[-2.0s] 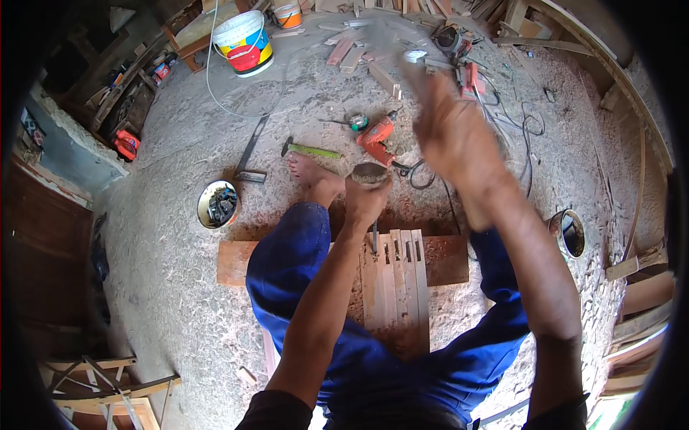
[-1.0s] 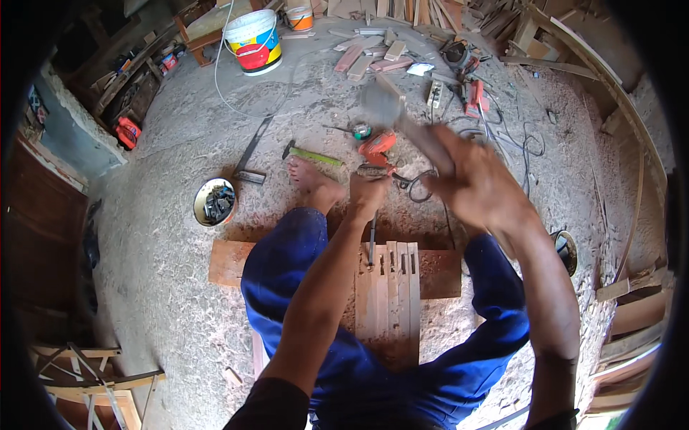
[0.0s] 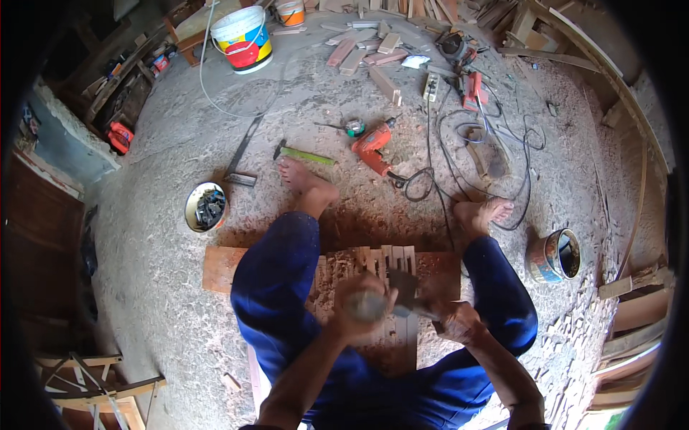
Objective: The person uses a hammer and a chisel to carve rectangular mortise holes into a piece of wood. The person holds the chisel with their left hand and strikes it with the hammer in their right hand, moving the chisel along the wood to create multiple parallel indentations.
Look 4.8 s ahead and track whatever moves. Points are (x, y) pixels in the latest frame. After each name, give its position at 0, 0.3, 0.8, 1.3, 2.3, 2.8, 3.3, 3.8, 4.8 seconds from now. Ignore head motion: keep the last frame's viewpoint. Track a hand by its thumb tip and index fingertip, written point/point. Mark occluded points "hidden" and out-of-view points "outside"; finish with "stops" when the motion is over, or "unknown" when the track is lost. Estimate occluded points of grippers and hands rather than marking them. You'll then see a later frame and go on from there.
wooden-handled chisel: (366, 304) (343, 279) (338, 254) (353, 239) (368, 251) (370, 262) (351, 218) (356, 218) (362, 222)
hatchet-style hammer with wooden handle: (420, 307) (404, 350) (435, 246) (437, 290) (466, 257) (423, 314) (420, 323) (422, 322) (437, 259)
left hand: (396, 292)/(385, 294) (356, 307)/(341, 309) (373, 246)/(357, 248) (385, 237)/(375, 246) (393, 260)/(383, 254) (399, 251)/(385, 250) (388, 213)/(372, 218) (388, 214)/(375, 220) (392, 226)/(383, 217)
right hand: (436, 321)/(428, 301) (421, 344)/(415, 338) (428, 265)/(433, 257) (420, 312)/(426, 304) (474, 308)/(477, 285) (408, 343)/(412, 318) (414, 340)/(415, 333) (415, 340)/(416, 335) (442, 298)/(454, 242)

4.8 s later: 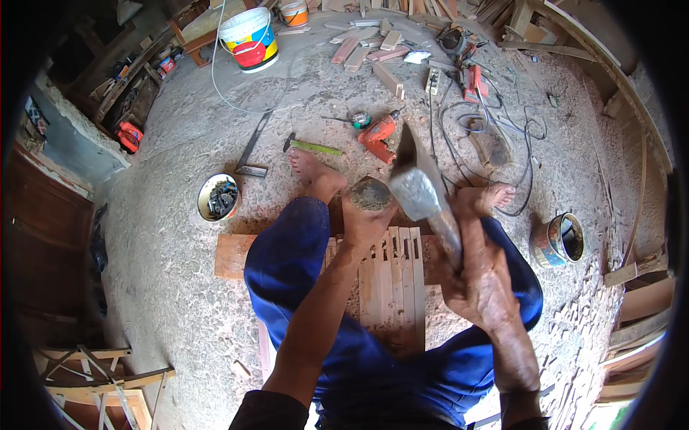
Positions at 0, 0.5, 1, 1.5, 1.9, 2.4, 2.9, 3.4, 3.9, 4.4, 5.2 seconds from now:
wooden-handled chisel: (369, 197) (370, 180) (367, 190) (363, 215) (370, 221) (375, 205) (377, 194) (375, 212) (376, 195) (361, 203) (279, 189)
hatchet-style hammer with wooden handle: (439, 220) (430, 162) (407, 191) (399, 218) (408, 217) (405, 196) (403, 183) (394, 168) (449, 249) (438, 272) (409, 324)
left hand: (397, 200)/(389, 191) (391, 189)/(377, 172) (395, 192)/(384, 180) (388, 200)/(382, 189) (398, 205)/(390, 196) (399, 194)/(390, 183) (398, 176)/(396, 173) (390, 169)/(387, 166) (390, 164)/(387, 166) (381, 169)/(375, 174) (325, 164)/(305, 163)
right hand: (447, 260)/(454, 203) (455, 216)/(443, 147) (442, 229)/(431, 166) (435, 248)/(421, 198) (439, 243)/(423, 200) (437, 214)/(422, 181) (434, 203)/(419, 176) (424, 181)/(411, 161) (437, 273)/(445, 249) (430, 294)/(437, 276) (425, 322)/(419, 316)

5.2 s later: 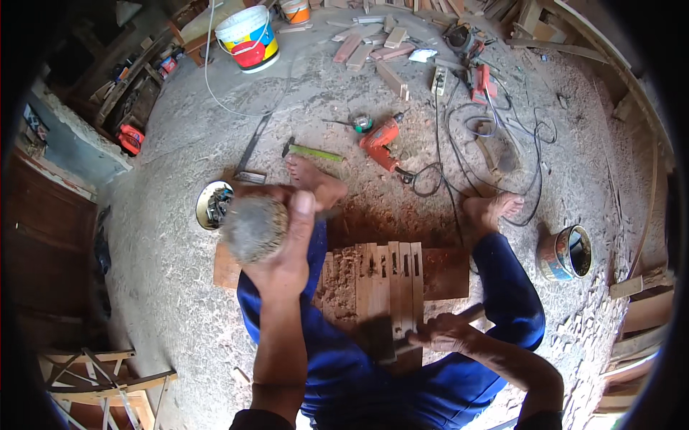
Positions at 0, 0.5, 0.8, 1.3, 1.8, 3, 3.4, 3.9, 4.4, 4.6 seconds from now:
wooden-handled chisel: (256, 228) (348, 240) (353, 237) (372, 222) (372, 236) (356, 319) (359, 302) (349, 219) (354, 206) (352, 209)
hatchet-style hammer with wooden handle: (407, 340) (446, 245) (443, 279) (456, 238) (527, 221) (381, 306) (449, 333) (439, 318) (441, 312) (456, 302)
left hand: (306, 198)/(284, 197) (380, 236)/(369, 245) (384, 232)/(373, 242) (402, 221)/(392, 212) (398, 236)/(389, 229) (377, 316)/(377, 302) (390, 314)/(381, 308) (376, 212)/(361, 211) (375, 202)/(364, 205) (368, 204)/(365, 209)
right hand: (423, 338)/(417, 332) (439, 268)/(447, 254) (429, 297)/(438, 288) (441, 282)/(456, 224) (454, 278)/(485, 207) (364, 325)/(370, 303) (420, 349)/(433, 335) (422, 333)/(430, 319) (424, 331)/(432, 318) (433, 319)/(446, 300)

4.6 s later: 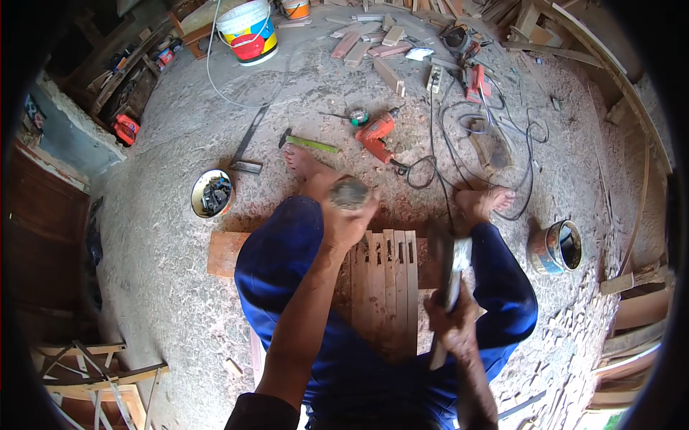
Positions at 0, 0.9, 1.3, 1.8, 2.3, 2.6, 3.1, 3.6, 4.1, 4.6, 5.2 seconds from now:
wooden-handled chisel: (349, 195) (361, 211) (361, 202) (369, 198) (361, 188) (364, 196) (360, 195) (335, 192) (359, 201) (363, 229) (365, 206)
hatchet-style hammer with wooden handle: (450, 286) (379, 163) (400, 187) (441, 282) (416, 305) (418, 304) (417, 302) (416, 303) (420, 264) (392, 231) (399, 201)
left hand: (364, 190)/(361, 195) (382, 171)/(380, 166) (374, 162)/(372, 168) (404, 179)/(397, 180) (394, 183)/(378, 188) (396, 197)/(381, 200) (389, 193)/(377, 195) (361, 186)/(355, 195) (392, 206)/(382, 200) (390, 215)/(385, 199) (388, 208)/(380, 191)
right hand: (428, 303)/(440, 284) (416, 185)/(403, 164) (418, 219)/(420, 200) (426, 304)/(432, 288) (408, 327)/(409, 312) (409, 327)/(411, 311) (411, 327)/(412, 309) (410, 324)/(410, 310) (418, 295)/(428, 255) (421, 268)/(411, 217) (430, 258)/(419, 197)

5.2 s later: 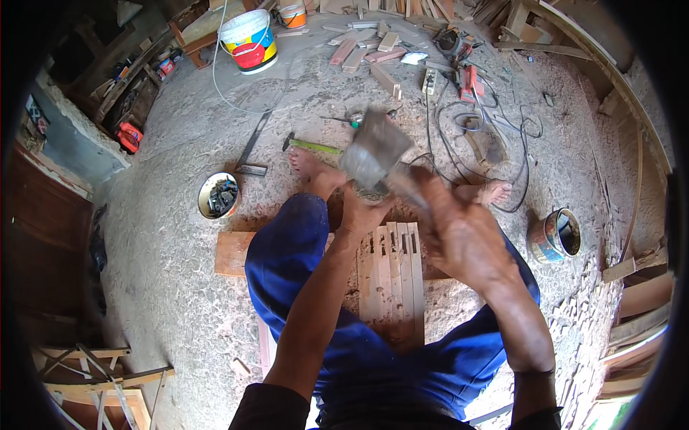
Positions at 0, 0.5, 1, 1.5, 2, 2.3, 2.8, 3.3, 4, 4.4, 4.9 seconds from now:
wooden-handled chisel: (370, 196) (366, 184) (372, 182) (360, 210) (379, 238) (374, 201) (358, 197) (367, 187) (372, 176) (365, 178) (359, 176)
hatchet-style hammer with wooden handle: (402, 184) (449, 104) (440, 136) (402, 215) (413, 232) (532, 128) (384, 180) (401, 164) (431, 292) (424, 291) (424, 291)
left hand: (391, 197)/(384, 181) (391, 189)/(384, 183) (391, 184)/(383, 177) (388, 192)/(382, 181) (401, 215)/(392, 202) (396, 197)/(385, 191) (384, 188)/(381, 182) (384, 181)/(382, 180) (403, 160)/(393, 167) (394, 171)/(383, 179) (386, 173)/(377, 177)
right hand: (433, 236)/(420, 179) (434, 194)/(441, 114) (452, 197)/(451, 117) (437, 250)/(426, 191) (434, 255)/(425, 209) (457, 184)/(475, 124) (422, 227)/(412, 184) (424, 200)/(419, 159) (422, 317)/(425, 300) stops

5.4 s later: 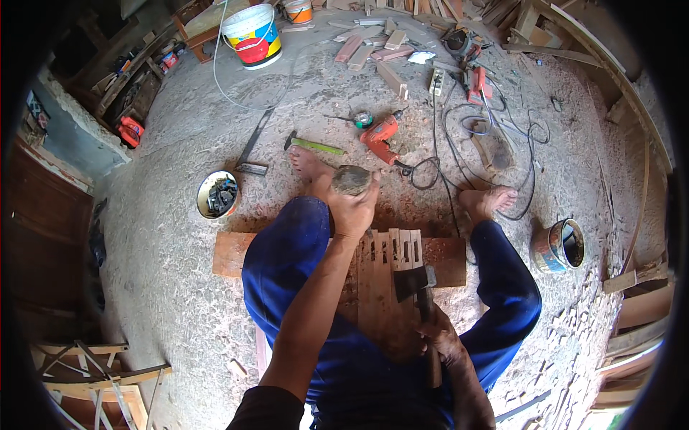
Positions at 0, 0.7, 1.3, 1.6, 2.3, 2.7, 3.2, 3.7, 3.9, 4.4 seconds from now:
wooden-handled chisel: (352, 182) (367, 191) (362, 194) (378, 195) (367, 213) (371, 199) (376, 205) (373, 212) (384, 229) (374, 238)
hatchet-style hammer with wooden handle: (425, 302) (432, 258) (408, 228) (452, 209) (412, 227) (427, 193) (599, 187) (440, 239) (471, 255) (413, 243)
left hand: (385, 177)/(377, 182) (392, 192)/(386, 190) (394, 203)/(389, 185) (397, 194)/(389, 189) (399, 206)/(393, 192) (393, 207)/(389, 193) (398, 206)/(390, 200) (400, 218)/(391, 215) (403, 235)/(395, 229) (388, 210)/(390, 198)
right hand: (417, 327)/(420, 311) (429, 289)/(442, 250) (432, 271)/(429, 216) (455, 262)/(466, 187) (440, 270)/(436, 210) (452, 245)/(449, 197) (501, 222)/(555, 160) (450, 284)/(469, 218) (447, 277)/(461, 233) (432, 280)/(429, 229)

